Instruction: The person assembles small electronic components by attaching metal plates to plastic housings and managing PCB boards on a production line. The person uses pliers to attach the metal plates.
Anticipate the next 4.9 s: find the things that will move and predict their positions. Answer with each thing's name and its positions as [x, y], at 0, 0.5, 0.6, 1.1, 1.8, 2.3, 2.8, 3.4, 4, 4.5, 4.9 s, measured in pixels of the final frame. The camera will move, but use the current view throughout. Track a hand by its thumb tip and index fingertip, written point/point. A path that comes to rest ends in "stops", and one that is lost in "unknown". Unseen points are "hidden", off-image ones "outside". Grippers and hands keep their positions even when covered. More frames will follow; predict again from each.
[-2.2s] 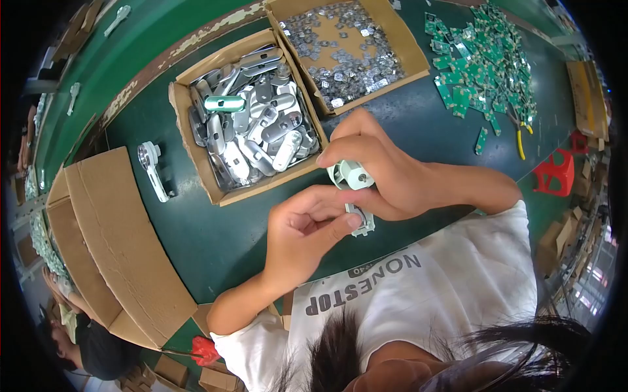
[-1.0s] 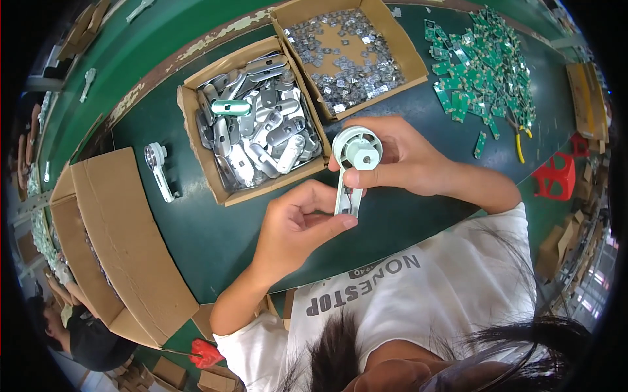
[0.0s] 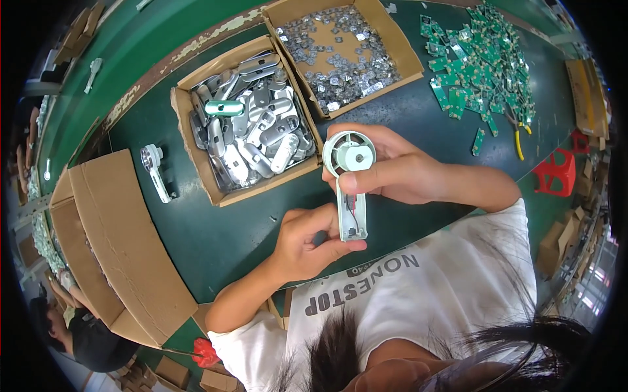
pale green plastic fan housing: [350, 181] [350, 195] [352, 194] [349, 182] outside hidden hidden hidden hidden hidden hidden
shiny green metal plate: [224, 108] [224, 108] [224, 108] [224, 108] [224, 108] [224, 108] [233, 115] [230, 172] [313, 197] hidden hidden
small silver button piece: hidden hidden hidden hidden hidden hidden [339, 71] [343, 132] hidden hidden hidden
left hand: [362, 245]/[340, 237] [361, 241]/[350, 222] [360, 242]/[351, 222] [363, 228]/[356, 205] [376, 218]/[363, 212] [159, 90]/[162, 99] [242, 131]/[228, 118] [240, 171]/[228, 165] [294, 207]/[299, 193] [229, 197]/[226, 192] [215, 196]/[214, 188]
right hand: [345, 188]/[319, 150] [346, 193]/[329, 165] [346, 191]/[330, 166] [346, 174]/[329, 125] outside [348, 83]/[345, 70] [348, 73]/[346, 66] [347, 139]/[348, 131] [330, 188]/[326, 177] unknown

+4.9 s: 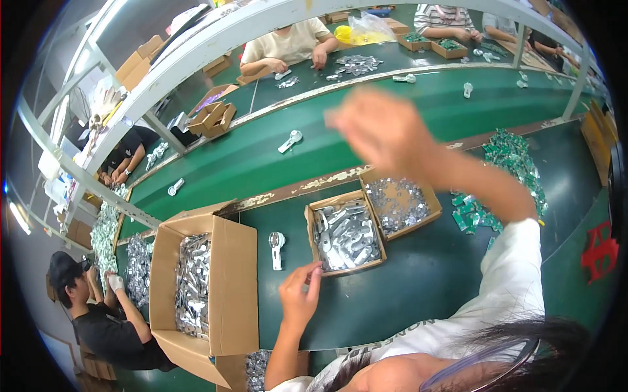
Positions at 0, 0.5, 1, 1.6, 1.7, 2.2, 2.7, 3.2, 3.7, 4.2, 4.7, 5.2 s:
pale green plastic fan housing: [277, 249] [277, 249] [277, 249] [277, 249] [277, 249] [277, 249] [277, 249] [277, 249] [277, 249] [277, 249] [272, 238] [359, 287]
silver oval metal plate: hidden hidden hidden [329, 232] [337, 236] [362, 248] [364, 250] [364, 256] [368, 259] [345, 294] [306, 311] hidden
small silver button piece: hidden hidden hidden [371, 239] [367, 244] [362, 252] [363, 254] [366, 255] [365, 255] hidden hidden hidden
left hand: [317, 270]/[318, 265] [307, 226]/[308, 223] [334, 227]/[331, 219] [327, 241]/[327, 227] [337, 242]/[336, 230] [356, 255]/[355, 246] [360, 258]/[359, 246] [364, 264]/[359, 249] [363, 260]/[360, 246] [337, 294]/[336, 281] [299, 311]/[292, 301] [352, 294]/[354, 281]
right hand: [347, 133]/[343, 126] [398, 261]/[395, 255] [389, 262]/[386, 255] [378, 247]/[375, 241] [374, 247]/[370, 240] [370, 255]/[368, 247] [371, 257]/[369, 249] [373, 257]/[372, 249] [373, 257]/[372, 252] [356, 230]/[354, 227] [284, 231]/[264, 234] [348, 281]/[345, 280]

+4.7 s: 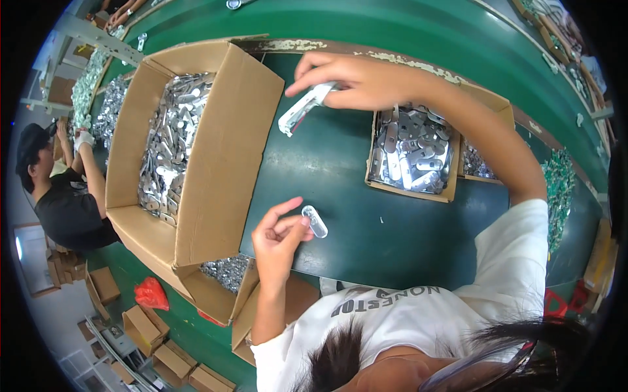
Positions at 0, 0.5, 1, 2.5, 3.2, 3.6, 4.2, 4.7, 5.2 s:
pale green plastic fan housing: [309, 104] [408, 225] [409, 221] [416, 208] [409, 235] [402, 248] [398, 249] [465, 40] [472, 37]
left hand: [306, 219]/[299, 200] [393, 227]/[398, 209] [393, 225]/[391, 191] [401, 226]/[388, 201] [403, 279]/[392, 265] [399, 291]/[405, 256] [399, 296]/[390, 271] [351, 227]/[352, 227] [349, 233]/[344, 212]
right hand: [331, 99]/[296, 95] [410, 217]/[401, 210] [405, 213]/[401, 199] [406, 220]/[414, 199] [404, 250]/[404, 231] [402, 268]/[403, 249] [397, 262]/[399, 246] [460, 29]/[467, 32] [490, 238]/[490, 229]

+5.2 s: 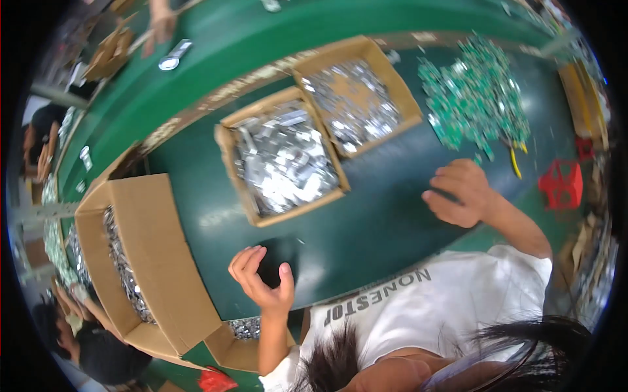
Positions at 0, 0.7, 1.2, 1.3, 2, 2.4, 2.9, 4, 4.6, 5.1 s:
left hand: [288, 265]/[269, 253] [312, 293]/[310, 274] [341, 268]/[317, 262] [344, 226]/[322, 213] unknown
right hand: [432, 191]/[423, 186] [440, 233]/[428, 217] [454, 181]/[450, 164] [478, 148]/[476, 131] unknown

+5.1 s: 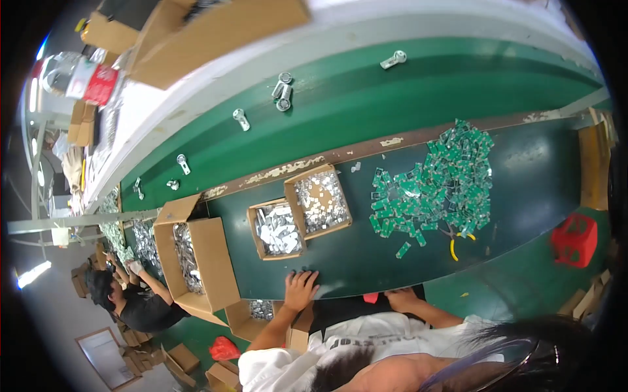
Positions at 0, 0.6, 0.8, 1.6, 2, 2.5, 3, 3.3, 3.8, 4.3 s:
silver oval metal plate: hidden hidden hidden hidden hidden [270, 247] [282, 256] [289, 256] stops
small silver button piece: hidden hidden hidden hidden hidden [324, 190] [288, 257] [291, 256] [291, 255] hidden
left hand: [318, 286]/[318, 273] [317, 293]/[319, 281] [318, 286]/[320, 273] [266, 235]/[266, 230] [278, 223]/[271, 218] [265, 244]/[261, 242] [282, 255]/[275, 244] [286, 259]/[285, 253] [288, 258]/[286, 251] [286, 254]/[282, 255]
right hand: [389, 295]/[386, 289] [429, 310]/[427, 303] [385, 306]/[384, 297] [346, 278]/[341, 282] [325, 200]/[324, 192] [327, 192]/[330, 189] [289, 262]/[294, 262] [294, 260]/[297, 259] [295, 259]/[300, 259] [293, 258]/[287, 258]

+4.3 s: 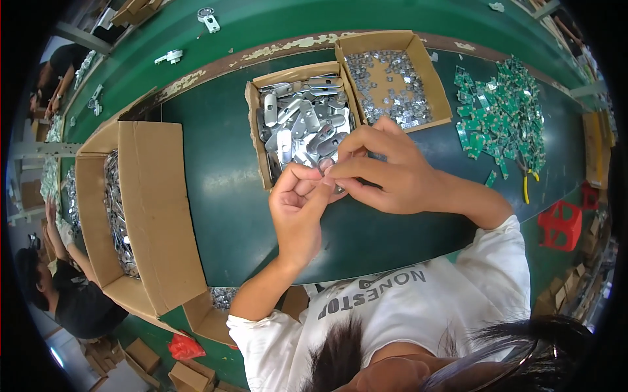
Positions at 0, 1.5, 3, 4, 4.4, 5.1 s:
silver oval metal plate: [332, 179] [250, 150] hidden hidden hidden hidden
pale green plastic fan housing: hidden [206, 21] [336, 161] [342, 175] [349, 180] [361, 160]
left hand: [324, 178]/[316, 180] [240, 158]/[241, 138] [325, 177]/[336, 161] [339, 190]/[338, 163] [346, 199]/[348, 168] [342, 181]/[319, 148]
right hand: [347, 182]/[338, 179] [213, 42]/[199, 32] [337, 151]/[312, 132] [327, 172]/[310, 141] [332, 173]/[317, 143] [354, 170]/[359, 128]

